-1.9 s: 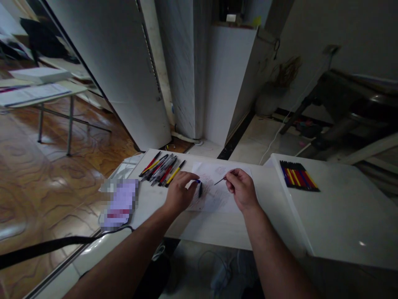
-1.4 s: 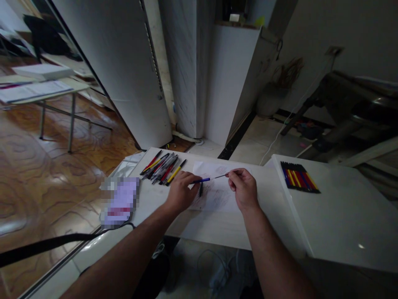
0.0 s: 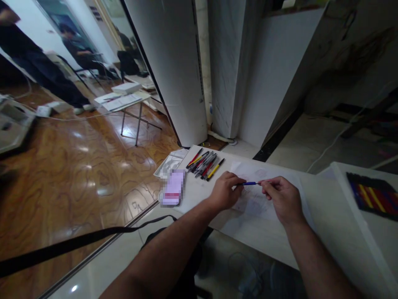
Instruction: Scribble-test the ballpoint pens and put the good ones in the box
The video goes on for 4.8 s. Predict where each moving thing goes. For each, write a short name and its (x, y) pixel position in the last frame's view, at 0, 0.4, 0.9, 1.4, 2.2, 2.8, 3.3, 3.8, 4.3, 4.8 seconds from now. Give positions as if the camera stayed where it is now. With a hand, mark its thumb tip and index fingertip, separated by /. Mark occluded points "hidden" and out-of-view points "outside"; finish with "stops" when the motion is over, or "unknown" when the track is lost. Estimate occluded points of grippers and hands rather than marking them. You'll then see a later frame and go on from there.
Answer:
blue ballpoint pen barrel: (247, 184) (246, 183) (244, 184) (235, 174) (234, 176) (235, 177) (227, 171) (230, 173) (231, 173) (234, 175)
thin pen ink refill: (258, 183) (258, 183) (257, 183) (240, 164) (239, 166) (241, 168) (232, 163) (235, 164) (237, 164) (242, 167)
left hand: (242, 186)/(247, 183) (243, 186)/(247, 184) (242, 187)/(247, 185) (234, 180)/(235, 178) (233, 183)/(233, 182) (235, 185)/(234, 184) (229, 179)/(227, 179) (231, 181)/(229, 180) (231, 181)/(230, 180) (233, 183)/(233, 181)
right hand: (261, 181)/(264, 184) (262, 181)/(265, 184) (260, 180)/(263, 182) (249, 192)/(247, 186) (243, 192)/(242, 186) (251, 193)/(249, 188) (251, 197)/(255, 186) (250, 199)/(255, 190) (256, 190)/(255, 186) (256, 192)/(255, 188)

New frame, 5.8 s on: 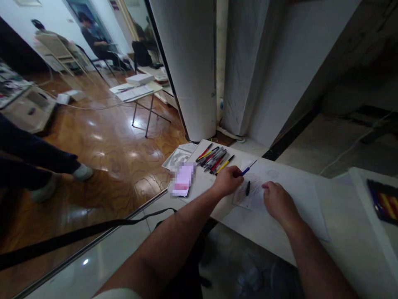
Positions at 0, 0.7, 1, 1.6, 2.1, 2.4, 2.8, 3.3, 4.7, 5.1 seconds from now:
blue ballpoint pen barrel: (244, 172) (246, 176) (247, 178) (247, 177) (248, 178) (249, 178) (251, 178) (251, 179) (241, 166) (241, 167)
thin pen ink refill: (252, 164) (258, 172) (262, 175) (264, 176) (265, 178) (265, 178) (265, 178) (265, 178) (242, 153) (243, 154)
left hand: (241, 179)/(241, 177) (243, 180)/(242, 178) (243, 181)/(244, 179) (244, 181)/(245, 180) (245, 181)/(246, 180) (246, 181)/(248, 179) (249, 181)/(250, 180) (249, 182)/(250, 181) (244, 172)/(242, 171) (243, 172)/(241, 172)
right hand: (265, 189)/(261, 186) (282, 175)/(284, 177) (282, 174)/(283, 174) (279, 175)/(280, 175) (274, 177)/(275, 175) (273, 178)/(272, 174) (270, 179)/(270, 178) (271, 178)/(271, 178) (257, 187)/(251, 184) (255, 189)/(250, 186)

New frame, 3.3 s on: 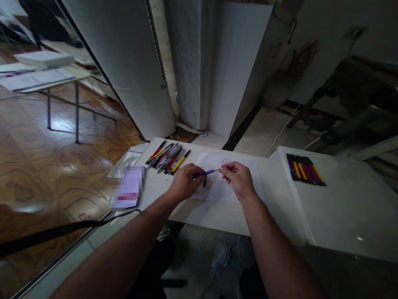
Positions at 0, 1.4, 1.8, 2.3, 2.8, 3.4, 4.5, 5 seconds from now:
blue ballpoint pen barrel: (205, 173) (194, 162) (194, 162) (195, 163) (197, 164) (200, 167) (209, 174) (208, 173)
thin pen ink refill: (217, 169) (194, 148) (195, 150) (196, 150) (199, 151) (203, 154) (217, 164) (219, 168)
black pen grip tip: (205, 182) (205, 182) (209, 181) (215, 177) (214, 178) (217, 171) (223, 166) (230, 163)
left hand: (203, 177)/(205, 175) (197, 167)/(196, 167) (196, 168)/(195, 168) (198, 169)/(196, 169) (200, 170)/(196, 170) (202, 173)/(201, 172) (207, 180)/(207, 178) (204, 179)/(205, 176)
right hand: (221, 168)/(222, 168) (212, 179)/(207, 177) (210, 181)/(207, 180) (212, 181)/(214, 179) (213, 182)/(215, 178) (217, 175)/(216, 173) (222, 167)/(222, 167) (236, 161)/(237, 160)

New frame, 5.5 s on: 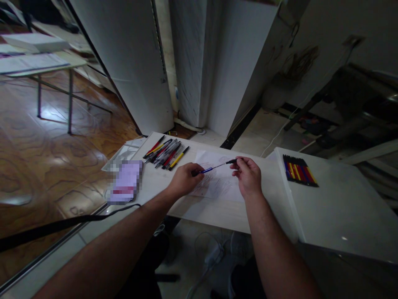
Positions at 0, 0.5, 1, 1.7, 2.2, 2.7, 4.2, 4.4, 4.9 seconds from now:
black pen grip tip: (231, 161) (227, 163) (219, 167) stops
right hand: (237, 159)/(238, 159) (233, 160)/(234, 160) (223, 164)/(224, 163) (222, 165)/(222, 164) (222, 165)/(223, 166) (220, 167)/(223, 169) (224, 166)/(223, 162) (223, 167)/(223, 165) (222, 167)/(223, 165)

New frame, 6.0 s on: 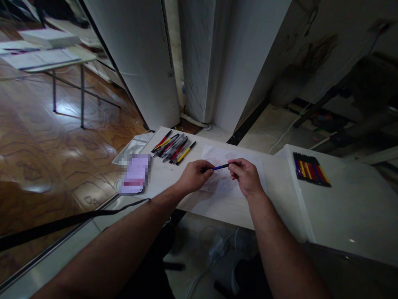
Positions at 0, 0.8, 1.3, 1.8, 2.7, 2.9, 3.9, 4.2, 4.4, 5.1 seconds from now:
blue ballpoint pen barrel: (216, 168) (217, 168) (219, 169) (219, 169) (221, 169) (220, 170) (220, 173) stops
left hand: (212, 171)/(214, 169) (211, 172)/(214, 170) (214, 173)/(214, 174) (215, 173)/(215, 174) (215, 175)/(216, 178) (215, 176)/(216, 179) (218, 178)/(218, 181) (218, 179)/(217, 181) (219, 178)/(217, 181) (221, 181)/(220, 184)

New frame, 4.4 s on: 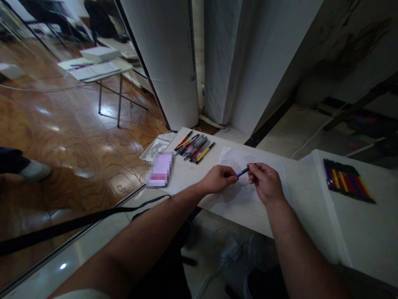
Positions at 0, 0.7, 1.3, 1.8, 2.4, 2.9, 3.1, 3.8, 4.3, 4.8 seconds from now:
black pen grip tip: (246, 169) (248, 170) (248, 169) (249, 167) (254, 164) stops
left hand: (239, 179)/(237, 182) (241, 182)/(239, 185) (241, 181)/(239, 186) (239, 177)/(240, 178) (237, 174)/(236, 175) stops
right hand: (250, 165)/(249, 165) (250, 165)/(249, 167) (251, 165)/(248, 165) (253, 162)/(251, 163) (259, 161)/(256, 160) stops

